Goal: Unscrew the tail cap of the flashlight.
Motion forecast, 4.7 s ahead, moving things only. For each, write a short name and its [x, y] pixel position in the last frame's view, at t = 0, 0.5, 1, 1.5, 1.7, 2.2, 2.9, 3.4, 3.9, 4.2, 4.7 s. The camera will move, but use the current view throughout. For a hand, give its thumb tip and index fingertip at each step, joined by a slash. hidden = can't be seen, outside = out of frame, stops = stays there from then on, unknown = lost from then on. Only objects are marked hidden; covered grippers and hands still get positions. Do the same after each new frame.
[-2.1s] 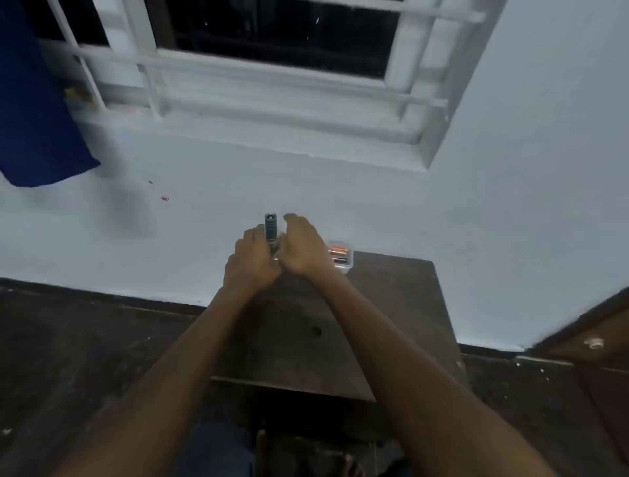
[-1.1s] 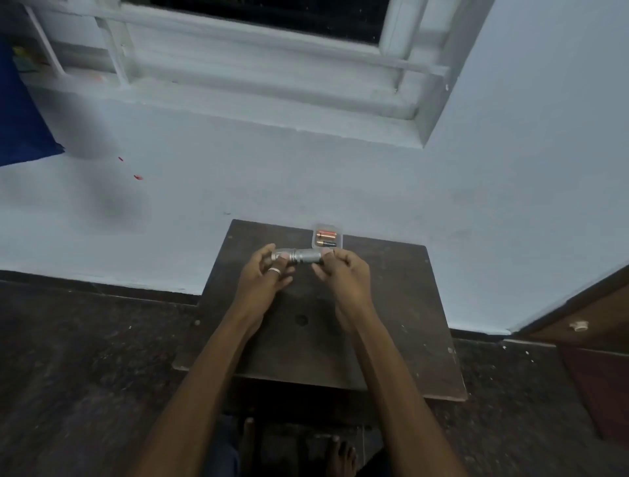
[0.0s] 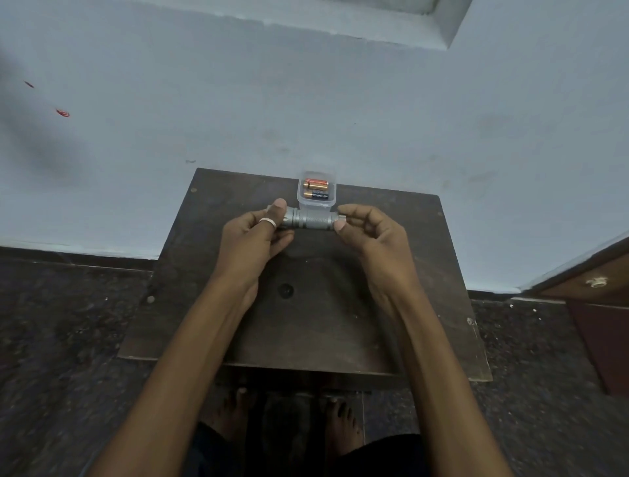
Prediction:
silver flashlight body: [300, 217] [295, 218] [295, 217] [292, 219] [289, 218] [286, 217] [284, 216] stops
flashlight tail cap: [338, 220] [329, 221] [328, 222] [328, 225] [328, 224] [322, 222] stops
left hand: [280, 202]/[289, 214] [274, 203]/[281, 212] [275, 201]/[282, 209] [271, 201]/[280, 210] [269, 201]/[278, 209] [265, 200]/[274, 209] [261, 200]/[270, 207] stops
right hand: [337, 225]/[339, 211] [334, 217]/[329, 220] [332, 214]/[327, 224] [334, 210]/[325, 230] [328, 230]/[329, 215] [323, 222]/[320, 219] [317, 232]/[318, 212] [319, 227]/[318, 215] [316, 222]/[314, 217] [315, 229]/[317, 211] [317, 230]/[319, 214]

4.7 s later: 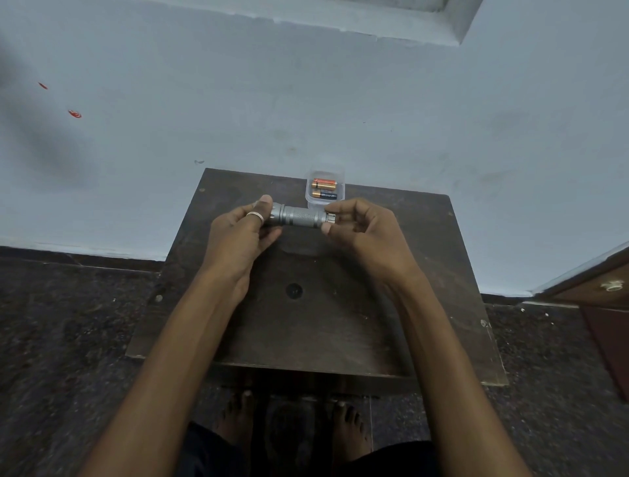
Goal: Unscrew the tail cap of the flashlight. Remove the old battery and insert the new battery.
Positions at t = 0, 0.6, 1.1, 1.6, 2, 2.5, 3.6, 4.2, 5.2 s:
silver flashlight body: [289, 214] [285, 214] [282, 212] [277, 208] [279, 208] [296, 189] [269, 202] [266, 206] [266, 206]
flashlight tail cap: [330, 218] [326, 216] [329, 216] [321, 241] [327, 246] stops
black battery holder: hidden hidden hidden hidden hidden hidden [353, 189] [340, 203] [321, 216]
copper-colored battery: hidden hidden hidden hidden hidden hidden [351, 192] [339, 208] [322, 217]
left hand: [266, 198]/[275, 206] [264, 198]/[272, 207] [258, 197]/[267, 207] [254, 196]/[261, 204] [256, 193]/[263, 200] [282, 177]/[277, 155] [281, 222]/[264, 207] [285, 240]/[251, 228] [311, 215]/[327, 221]
right hand: [326, 229]/[328, 213] [319, 226]/[331, 201] [324, 230]/[327, 210] [317, 248]/[317, 225] [312, 252]/[323, 227] [338, 203]/[326, 205] [363, 185]/[364, 184] [350, 193]/[351, 193] [319, 224]/[328, 196]

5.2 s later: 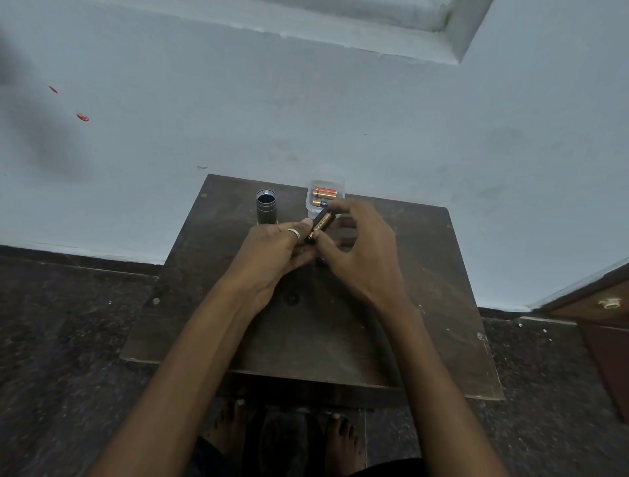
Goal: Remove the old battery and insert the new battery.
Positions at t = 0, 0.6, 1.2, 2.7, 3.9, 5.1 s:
black battery holder: [320, 224] [322, 228] [319, 227] [318, 224] [312, 226] [308, 231]
copper-colored battery: [321, 225] [324, 229] [321, 230] [337, 257] stops
right hand: [318, 232]/[328, 205] [317, 240]/[332, 201] [316, 240]/[324, 209] [335, 224]/[339, 215] [310, 237]/[325, 218] [325, 217]/[318, 213]

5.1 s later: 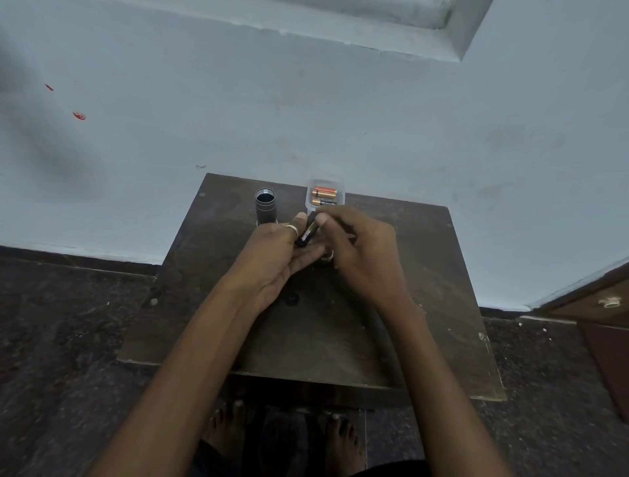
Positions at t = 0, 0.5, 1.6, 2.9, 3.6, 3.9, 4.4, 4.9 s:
black battery holder: [308, 230] [312, 228] [313, 224] [316, 221] [318, 223] [316, 224] [310, 228] [312, 228]
silver battery with orange tip: [314, 225] [363, 230] hidden hidden [342, 252] stops
yellow and silver battery: hidden [315, 227] [317, 222] [321, 222] [362, 239] [352, 245] [351, 252] [351, 252]
left hand: [305, 215]/[322, 224] [314, 215]/[327, 229] [304, 212]/[326, 227] [310, 209]/[334, 229] [310, 206]/[336, 221] [308, 207]/[332, 223] stops
right hand: [325, 217]/[318, 212] [357, 229]/[355, 242] [312, 229]/[330, 208] [310, 236]/[333, 214] [362, 244]/[365, 237] [353, 243]/[360, 238] [336, 183]/[325, 180] [323, 186]/[321, 178]

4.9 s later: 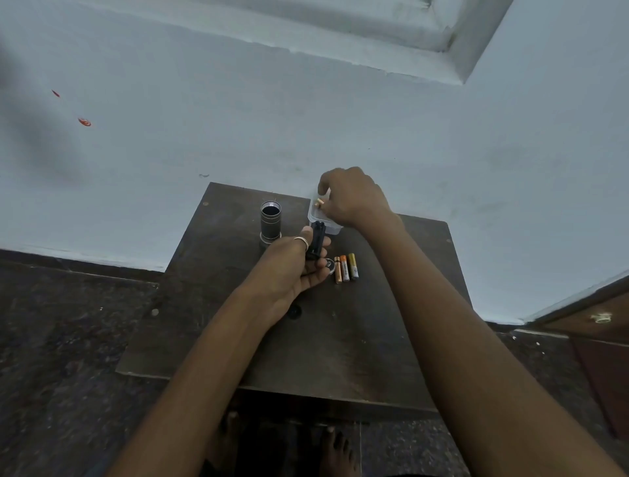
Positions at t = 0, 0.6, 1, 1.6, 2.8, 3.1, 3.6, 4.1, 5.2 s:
black battery holder: [316, 241] [318, 243] [317, 240] [328, 234] [319, 238] [317, 238] [314, 239] [320, 237] [324, 237]
black and copper battery: [322, 206] [331, 226] [321, 238] [329, 233] [321, 237] [320, 237] hidden hidden hidden
orange and gold battery: [327, 209] [327, 209] [327, 209] [327, 209] [322, 200] [337, 203] [322, 235] [323, 235] hidden
left hand: [309, 226]/[333, 241] [316, 227]/[339, 236] [315, 223]/[334, 240] [331, 226]/[341, 238] [313, 231]/[328, 239] [312, 230]/[328, 238] [310, 233]/[332, 238] [315, 228]/[332, 236] [322, 235]/[335, 242]
right hand: [326, 199]/[324, 191] [328, 227]/[332, 218] [317, 261]/[322, 220] [325, 250]/[339, 206] [331, 198]/[324, 190] [348, 196]/[346, 190] [323, 240]/[325, 233] [317, 247]/[332, 209] [320, 256]/[337, 201]

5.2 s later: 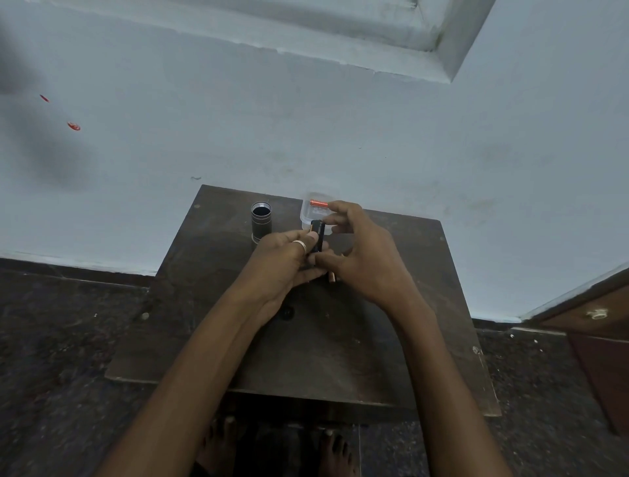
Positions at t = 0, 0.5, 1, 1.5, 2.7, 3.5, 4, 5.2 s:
silver flashlight body: [261, 223] [261, 223] [261, 223] [261, 223] [261, 223] [261, 223] [261, 223] [287, 228]
black battery holder: [316, 237] [311, 239] [310, 239] [311, 240] [313, 237] [317, 236] [318, 240] [334, 218]
red battery: [320, 204] [320, 204] [329, 204] [339, 203] [316, 233] [317, 232] [319, 239] [336, 220]
left hand: [314, 235]/[327, 241] [304, 236]/[319, 240] [305, 237]/[317, 238] [307, 237]/[321, 242] [321, 236]/[329, 240] [318, 234]/[333, 235] [311, 227]/[331, 238] [293, 236]/[296, 206]
right hand: [312, 256]/[329, 200] [329, 191]/[321, 185] [322, 203]/[319, 197] [339, 205]/[337, 198] [319, 251]/[326, 209] [313, 254]/[319, 223] [315, 237]/[324, 224] [344, 212]/[342, 213]

